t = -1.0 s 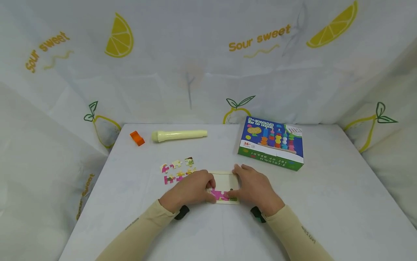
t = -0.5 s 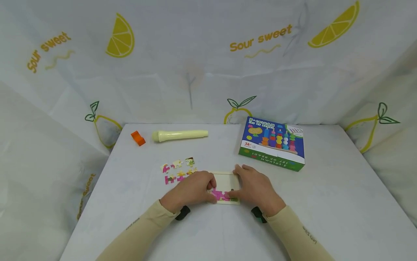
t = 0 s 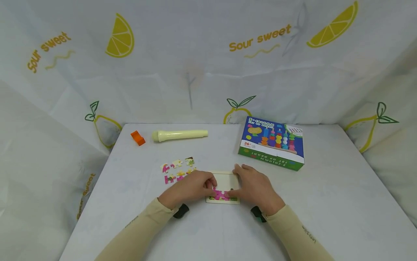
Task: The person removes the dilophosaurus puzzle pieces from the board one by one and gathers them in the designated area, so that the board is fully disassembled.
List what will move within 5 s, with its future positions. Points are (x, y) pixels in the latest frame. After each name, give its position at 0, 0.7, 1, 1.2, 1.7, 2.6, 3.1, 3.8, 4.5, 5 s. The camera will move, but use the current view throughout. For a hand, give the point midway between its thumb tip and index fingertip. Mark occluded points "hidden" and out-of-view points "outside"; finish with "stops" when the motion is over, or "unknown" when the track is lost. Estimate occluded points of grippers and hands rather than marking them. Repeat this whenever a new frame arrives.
pink and green corner puzzle piece: (212, 196) (197, 190) (173, 191) (170, 192) stops
mostly pink edge puzzle piece: (223, 196) (223, 196) (223, 196) (223, 196) (223, 196) (226, 196) (224, 196) (224, 196) (223, 196) (213, 190)
left hand: (220, 192) (201, 185) (177, 187) (174, 188) (173, 187) (228, 196) (227, 199) (225, 198) (227, 194) (215, 187)

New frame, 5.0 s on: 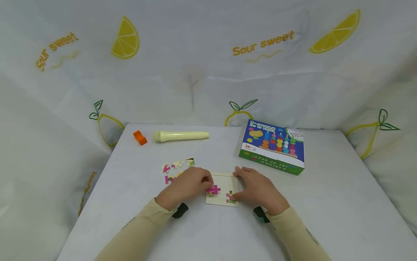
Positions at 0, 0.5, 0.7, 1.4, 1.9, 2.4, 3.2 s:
mostly pink edge puzzle piece: (213, 191) (187, 189) stops
left hand: (215, 188) (190, 188) (189, 188) (229, 192) (237, 199) stops

